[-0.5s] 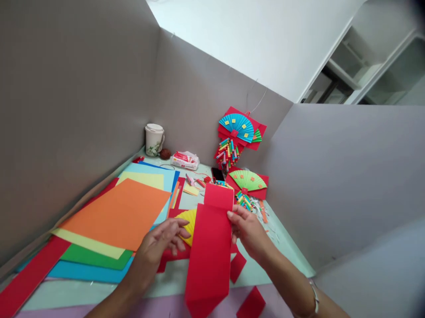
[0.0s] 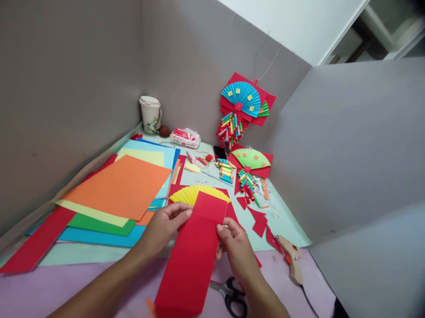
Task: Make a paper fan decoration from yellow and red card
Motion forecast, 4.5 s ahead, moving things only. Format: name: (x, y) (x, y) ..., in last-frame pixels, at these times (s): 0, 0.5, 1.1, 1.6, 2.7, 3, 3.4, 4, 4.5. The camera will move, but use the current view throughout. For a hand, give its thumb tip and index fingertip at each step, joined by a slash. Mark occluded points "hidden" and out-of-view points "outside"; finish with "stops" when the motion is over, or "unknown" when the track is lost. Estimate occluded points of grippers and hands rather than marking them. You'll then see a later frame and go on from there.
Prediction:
long red card piece with folded flap: (194, 254) (193, 259) (199, 246) (226, 214) (220, 248) (215, 264) (217, 246) (175, 231) (175, 239)
yellow pleated paper fan: (196, 193) (196, 193) (196, 193) (196, 193) (196, 193) (196, 193) (196, 193) (196, 193) (211, 190)
large red card sheet with cut edge: (177, 190) (177, 190) (177, 190) (177, 190) (177, 190) (177, 190) (177, 190) (177, 190) (227, 202)
left hand: (196, 210)/(194, 213) (197, 212)/(196, 216) (202, 217)/(204, 220) (203, 217)/(204, 220) (190, 217)/(190, 206) (195, 231)/(203, 223) (197, 212)/(200, 205) (175, 196)/(177, 191) (183, 200)/(185, 197)
right hand: (217, 224)/(215, 228) (216, 230)/(210, 231) (225, 223)/(219, 224) (245, 213)/(246, 211) (262, 213)/(243, 218) (243, 231)/(224, 231) (227, 235)/(219, 226) (229, 226)/(226, 222) (219, 217)/(217, 218)

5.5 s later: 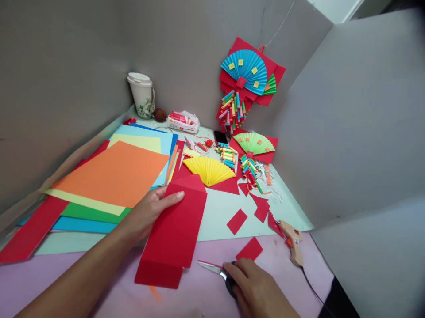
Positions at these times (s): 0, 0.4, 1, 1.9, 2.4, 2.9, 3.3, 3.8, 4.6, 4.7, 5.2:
long red card piece with folded flap: (174, 231) (163, 244) (163, 247) (167, 254) stops
black-handled scissors: (224, 275) (239, 250) (229, 223) (229, 231) stops
left hand: (189, 196)/(190, 190) (188, 201)/(189, 198) (187, 207)/(190, 204) (194, 215)/(195, 214) stops
right hand: (242, 288)/(223, 269) (246, 262)/(236, 243) (229, 237)/(218, 219) (234, 246)/(217, 228) stops

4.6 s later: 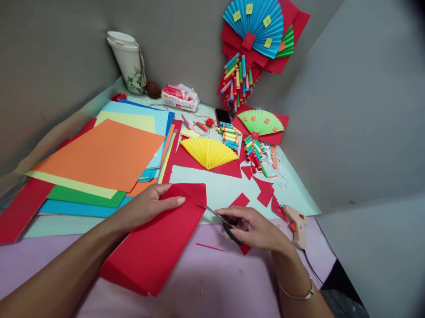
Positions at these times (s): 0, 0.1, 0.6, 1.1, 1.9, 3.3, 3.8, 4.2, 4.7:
long red card piece with folded flap: (157, 240) (157, 240) (157, 241) (158, 241) (157, 242) (158, 246) (157, 246) (158, 248) (161, 250)
left hand: (188, 199)/(190, 198) (188, 199)/(189, 198) (189, 201)/(190, 198) (189, 198)/(190, 197) (189, 200)/(190, 200) (192, 205)/(194, 204) (191, 204)/(194, 204) (193, 209)/(196, 206) (194, 211)/(198, 207)

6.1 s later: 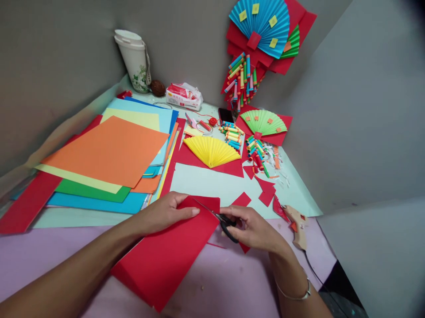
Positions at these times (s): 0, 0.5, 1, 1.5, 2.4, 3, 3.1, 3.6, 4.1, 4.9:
long red card piece with folded flap: (169, 253) (170, 254) (170, 259) (166, 245) (185, 235) (154, 257) (147, 262) (172, 253) (171, 255) (171, 257)
black-handled scissors: (222, 219) (222, 219) (221, 221) (226, 210) (231, 201) (235, 205) (235, 206) (224, 214) stops
left hand: (201, 210)/(209, 210) (202, 211)/(210, 210) (203, 215)/(213, 212) (198, 197)/(199, 202) (190, 186)/(196, 185) unknown
right hand: (230, 231)/(211, 213) (229, 231)/(212, 219) (229, 231)/(217, 230) (230, 220)/(219, 205) (234, 212)/(226, 192) (235, 215)/(227, 198) (236, 215)/(226, 200) (228, 225)/(215, 206) (232, 228)/(217, 210) (232, 228)/(217, 211)

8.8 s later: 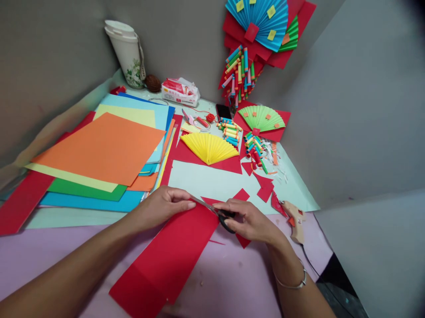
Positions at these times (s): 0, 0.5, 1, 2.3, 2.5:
long red card piece with folded flap: (169, 257) (167, 258) (164, 228) (185, 209) (185, 208)
black-handled scissors: (218, 213) (219, 213) (226, 196) (232, 193) (232, 193)
left hand: (198, 203)/(200, 210) (197, 203)/(198, 210) (178, 175)/(178, 169) (177, 160)/(178, 154) (176, 163)/(177, 157)
right hand: (225, 222)/(212, 206) (227, 219)/(214, 204) (230, 206)/(224, 192) (199, 212)/(204, 218) (199, 208)/(204, 216)

